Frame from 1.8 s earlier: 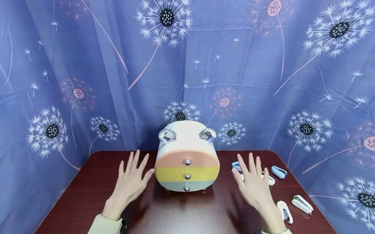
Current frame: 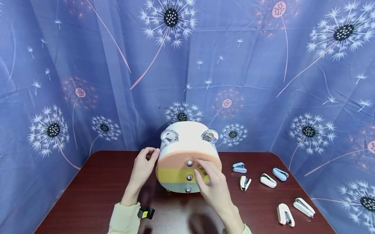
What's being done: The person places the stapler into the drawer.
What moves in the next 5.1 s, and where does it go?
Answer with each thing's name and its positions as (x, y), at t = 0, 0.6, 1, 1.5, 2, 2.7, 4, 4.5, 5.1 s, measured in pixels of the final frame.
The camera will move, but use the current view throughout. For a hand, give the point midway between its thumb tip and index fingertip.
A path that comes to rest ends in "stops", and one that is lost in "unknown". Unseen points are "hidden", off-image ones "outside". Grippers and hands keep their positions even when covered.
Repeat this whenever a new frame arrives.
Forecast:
peach drawer with silver knob: (189, 161) (189, 161) (189, 160) (189, 161) (190, 166) (189, 172) stops
right hand: (198, 167) (192, 164) (189, 163) (189, 165) (190, 174) (190, 184) (204, 187) (240, 175) (265, 172)

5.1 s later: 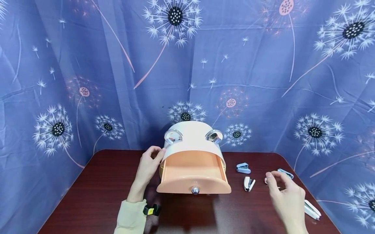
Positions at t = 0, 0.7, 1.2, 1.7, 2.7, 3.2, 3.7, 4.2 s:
pale pink mini stapler: (290, 216) (290, 216) (290, 215) (289, 214) (279, 192) (273, 184) (255, 174) (234, 165)
right hand: (270, 174) (290, 197) (290, 214) (287, 217) (279, 190) (271, 181) (253, 171) (232, 164)

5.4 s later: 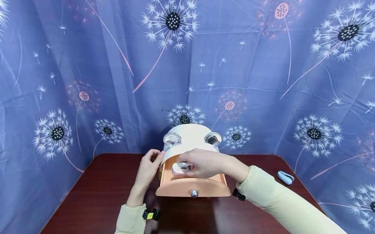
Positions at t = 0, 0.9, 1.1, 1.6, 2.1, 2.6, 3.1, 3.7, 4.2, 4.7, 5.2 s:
pale pink mini stapler: (183, 169) (175, 173) stops
pale pink mini stapler: (248, 187) (248, 187) (248, 187) (248, 187) (248, 187) (248, 187) (248, 187) (250, 185) (252, 185) (255, 181) (259, 173)
right hand: (182, 172) (175, 175) (176, 172) (199, 163) (230, 156) (249, 163) (250, 175) (252, 183) (254, 184) (258, 180) (260, 171)

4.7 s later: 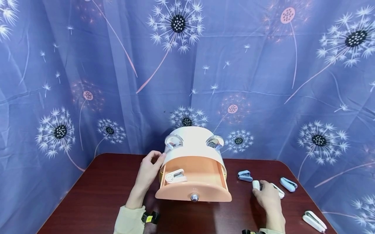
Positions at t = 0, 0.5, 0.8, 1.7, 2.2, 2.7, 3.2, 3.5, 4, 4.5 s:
pale pink mini stapler: (257, 187) (261, 178) (260, 174) (243, 169) (225, 169) (208, 169) (198, 171) (194, 173) (192, 175) (193, 177)
right hand: (260, 186) (263, 177) (261, 171) (244, 166) (224, 166) (207, 167) (198, 172) (194, 175) (192, 177) (192, 174)

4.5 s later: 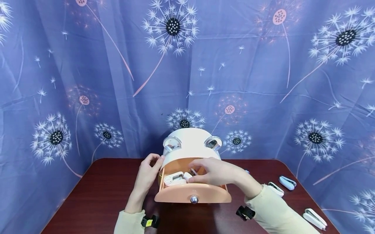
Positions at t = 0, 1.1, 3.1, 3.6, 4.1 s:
pale pink mini stapler: (315, 219) hidden hidden hidden (306, 204)
right hand: (190, 175) (251, 171) unknown

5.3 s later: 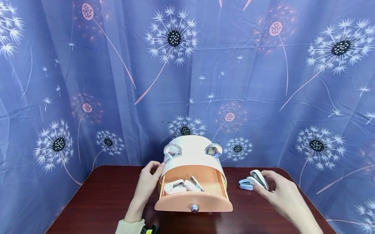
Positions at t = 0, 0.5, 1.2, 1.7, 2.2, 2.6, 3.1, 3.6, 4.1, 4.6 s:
peach drawer with silver knob: (193, 191) (193, 191) (193, 191) (193, 191) (193, 191) (193, 191) (193, 191) (193, 191) (193, 187) (193, 180)
pale pink mini stapler: (258, 180) (223, 179) (212, 180) (211, 183) stops
right hand: (258, 181) (224, 179) (212, 185) (212, 188) (213, 187) (219, 179) (199, 204) (196, 211) (194, 203) (193, 189)

